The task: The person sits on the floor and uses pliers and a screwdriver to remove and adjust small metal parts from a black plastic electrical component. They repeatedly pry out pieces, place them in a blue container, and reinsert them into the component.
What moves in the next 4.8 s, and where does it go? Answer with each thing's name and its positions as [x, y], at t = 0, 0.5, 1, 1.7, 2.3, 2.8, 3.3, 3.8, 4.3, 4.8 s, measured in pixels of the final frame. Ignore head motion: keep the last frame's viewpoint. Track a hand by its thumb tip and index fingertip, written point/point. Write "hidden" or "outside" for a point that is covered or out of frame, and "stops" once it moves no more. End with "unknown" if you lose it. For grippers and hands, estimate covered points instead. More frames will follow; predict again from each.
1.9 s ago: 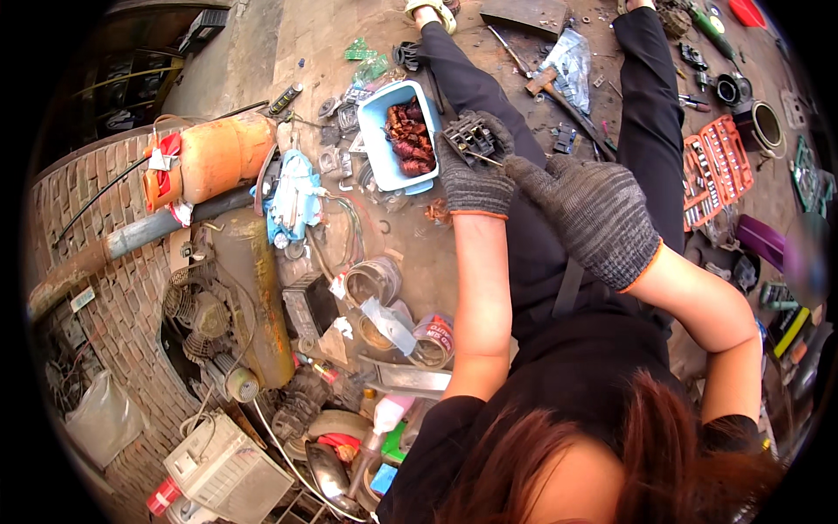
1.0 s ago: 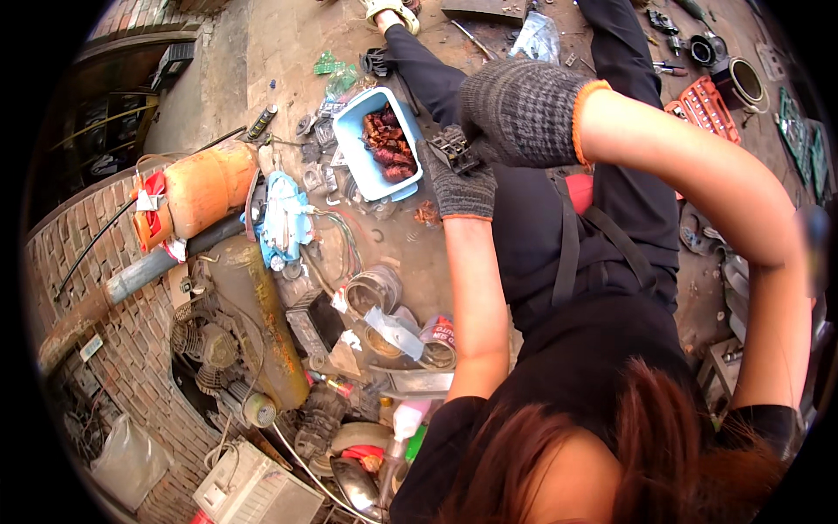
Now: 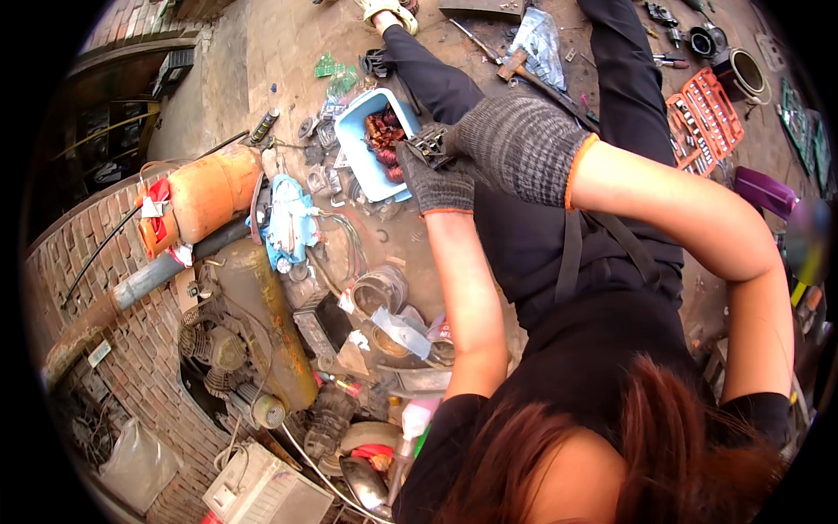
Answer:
black plastic electrical component: [431, 147] [436, 137] [443, 146] [454, 150] [450, 132] [452, 135] [420, 129] [433, 118] [439, 101] [447, 87]
small green-handled screwdriver: hidden hidden hidden hidden hidden hidden [529, 114] [560, 111] [563, 119] [572, 136]
left hand: [399, 136]/[429, 121] [401, 125]/[441, 104] [401, 146]/[429, 122] [407, 140]/[437, 121] [387, 127]/[434, 109] [402, 120]/[437, 115] [375, 124]/[401, 106] [394, 113]/[415, 101] [409, 108]/[428, 86] [408, 94]/[426, 70]
right hand: [468, 165]/[449, 151] [483, 153]/[464, 140] [478, 150]/[471, 141] [483, 135]/[494, 135] [493, 169]/[498, 164] [484, 167]/[486, 156] [558, 135]/[551, 111] [568, 140]/[566, 114] [558, 131]/[565, 132] [592, 126]/[602, 128]

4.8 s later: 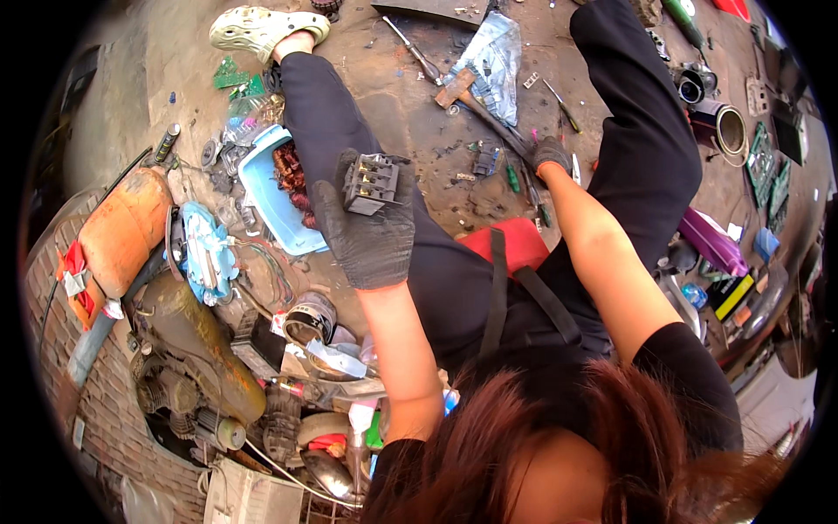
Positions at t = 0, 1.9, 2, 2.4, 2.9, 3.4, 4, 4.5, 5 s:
black plastic electrical component: [372, 183] [467, 447] [463, 447] [452, 427] [448, 415] [450, 336] [407, 310] [461, 388] [524, 366]
green-handled long-nose pliers: [534, 194] [586, 422] [583, 425] [556, 430] [543, 431] [529, 433] [504, 377] [527, 384] [572, 361]
left hand: [320, 195]/[343, 157] [498, 450]/[461, 441] [494, 450]/[457, 439] [457, 442]/[437, 404] [444, 431]/[449, 386] [367, 335]/[416, 297] [327, 315]/[347, 280] [347, 383]/[383, 363] [437, 326]/[500, 349]
right hand: [534, 148]/[544, 148] [579, 417]/[575, 398] [579, 421]/[574, 403] [572, 439]/[565, 423] [567, 437]/[559, 418] [545, 431]/[531, 412] [511, 376]/[513, 349] [527, 360]/[525, 336] [578, 299]/[581, 293]

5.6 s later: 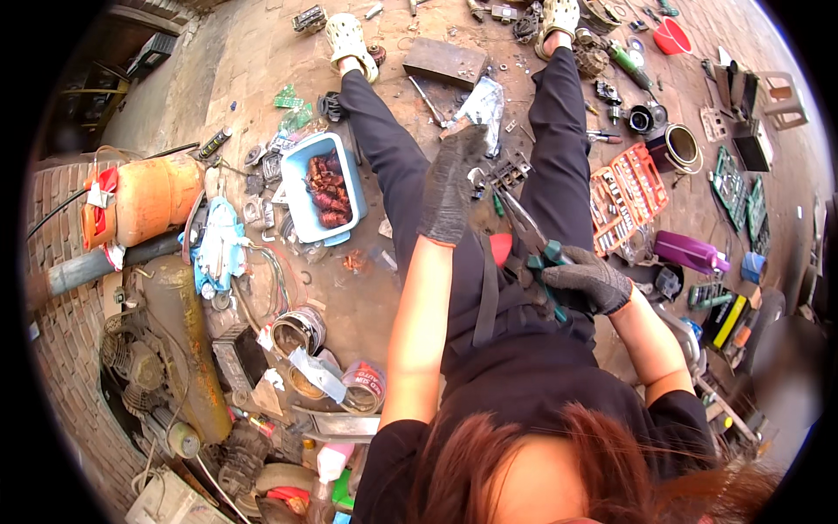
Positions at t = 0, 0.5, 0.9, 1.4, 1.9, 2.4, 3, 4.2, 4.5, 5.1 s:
black plastic electrical component: [504, 173] [462, 170] [466, 178] [451, 187] [450, 168] [435, 141] [418, 113] [488, 205] [484, 230] [470, 192]
green-handled long-nose pliers: [540, 246] [523, 260] [514, 245] [498, 249] [503, 230] [488, 141] [522, 185] [516, 232] [515, 270] [503, 244]
left hand: [454, 139]/[479, 131] [432, 136]/[479, 138] [438, 144]/[482, 157] [405, 153]/[460, 163] [400, 141]/[438, 151] [417, 83]/[441, 107] [354, 85]/[429, 87] [469, 234]/[530, 161] [460, 264]/[525, 181] [388, 210]/[494, 155]
right hand: [548, 273]/[526, 273] [536, 308]/[510, 284] [530, 286]/[517, 258] [515, 285]/[497, 254] [516, 256]/[523, 233] [516, 147]/[516, 135] [526, 221]/[507, 199] [517, 256]/[509, 218] [508, 302]/[498, 275] [501, 267]/[501, 233]

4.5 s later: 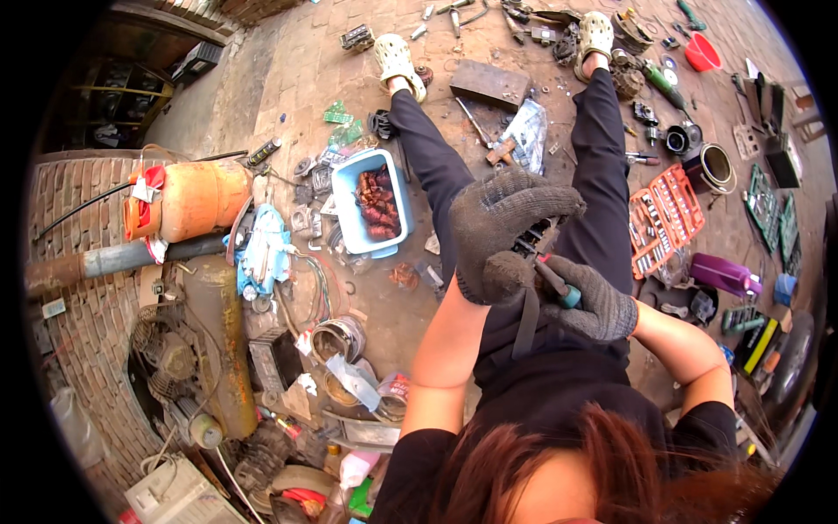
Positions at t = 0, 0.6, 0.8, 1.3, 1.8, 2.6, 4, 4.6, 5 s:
black plastic electrical component: [533, 240] [521, 207] [507, 154] [526, 168] [479, 184] [424, 241] [409, 236] [417, 260] [436, 260]
green-handled long-nose pliers: [558, 284] [547, 259] [533, 220] [544, 209] [554, 205] [491, 220] [486, 280] [492, 288] [502, 279]
left hand: [514, 265]/[569, 199] [452, 218]/[541, 175] [450, 127]/[502, 140] [508, 130]/[533, 130] [455, 189]/[451, 172] [395, 244]/[421, 225] [394, 248]/[387, 224] [432, 287]/[415, 214] [472, 284]/[432, 220]
right hand: [550, 314]/[542, 288] [545, 281]/[546, 249] [533, 239]/[540, 210] [543, 231]/[535, 192] [533, 225]/[528, 215] [486, 247]/[468, 244] [502, 311]/[503, 289] [502, 320]/[497, 296] [507, 299]/[508, 275]

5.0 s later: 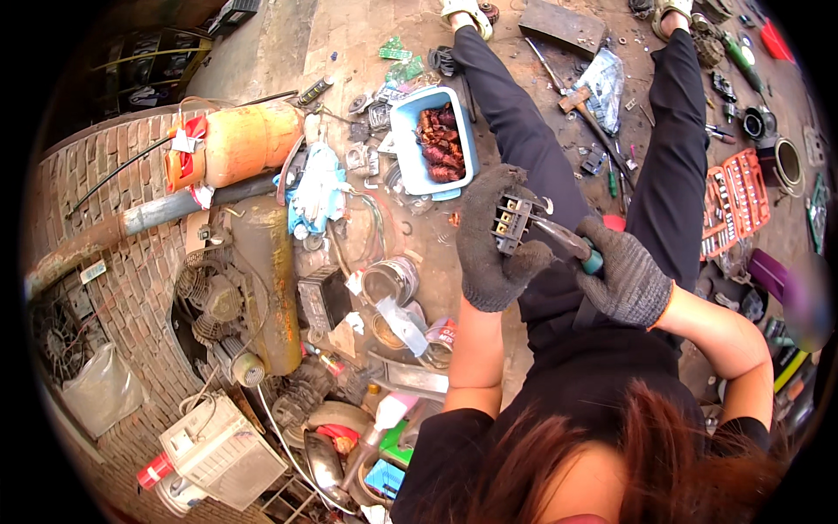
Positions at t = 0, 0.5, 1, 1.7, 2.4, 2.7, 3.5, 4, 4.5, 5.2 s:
black plastic electrical component: [512, 223] [489, 136] [481, 132] [449, 157] [519, 127] [514, 114] [515, 116] [533, 144] [531, 159] [527, 140]
green-handled long-nose pliers: [576, 246] [545, 166] [529, 141] [602, 188] [599, 95] [581, 84] [605, 136] [592, 206] [588, 214] [580, 195]
left hand: [551, 257]/[509, 175] [496, 124]/[485, 131] [453, 111]/[479, 130] [399, 144]/[458, 131] [479, 110]/[522, 107] [481, 102]/[513, 99] [472, 103]/[524, 100] [495, 130]/[537, 124] [550, 174]/[532, 134] [517, 135]/[526, 135]
right hand: [578, 269]/[582, 243] [554, 183]/[564, 165] [561, 148]/[561, 134] [602, 214]/[610, 194] [585, 98]/[590, 105] [570, 82]/[567, 86] [612, 162]/[588, 149] [606, 243]/[589, 214] [600, 247]/[594, 216] [586, 218]/[587, 195]

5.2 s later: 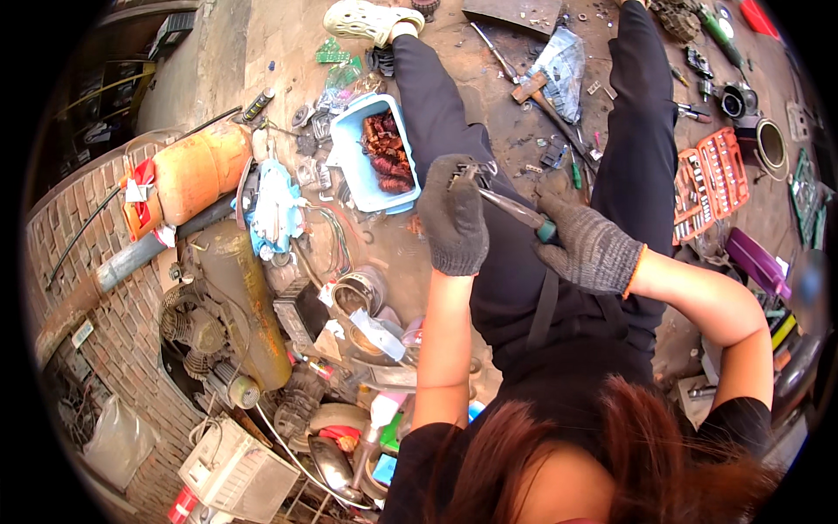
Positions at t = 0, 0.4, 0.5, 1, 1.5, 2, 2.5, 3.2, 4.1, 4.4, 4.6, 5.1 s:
black plastic electrical component: [466, 177] [448, 104] [445, 90] [430, 42] [468, 67] [466, 77] [469, 75] [535, 137] [527, 117] [520, 121] [519, 124] [527, 142]
green-handled long-nose pliers: [533, 220] [504, 119] [503, 110] [560, 90] [534, 131] [526, 141] [526, 143] [600, 190] [585, 196] [566, 190] [562, 194] [579, 214]
left hand: [451, 180]/[467, 164] [452, 67]/[446, 103] [455, 52]/[448, 89] [404, 13]/[440, 41] [407, 51]/[468, 52] [421, 65]/[475, 55] [429, 65]/[477, 53] [557, 158]/[534, 105] [471, 103]/[541, 94] [464, 104]/[527, 98] [465, 107]/[527, 101] [518, 156]/[531, 120]
right hand: [540, 247]/[542, 219] [532, 128]/[537, 92] [535, 113]/[539, 84] [569, 115]/[576, 102] [532, 161]/[527, 163] [523, 177]/[524, 173] [527, 184]/[525, 178] [597, 223]/[580, 217] [578, 227]/[564, 211] [558, 223]/[556, 209] [555, 225]/[555, 209] [571, 246]/[567, 238]

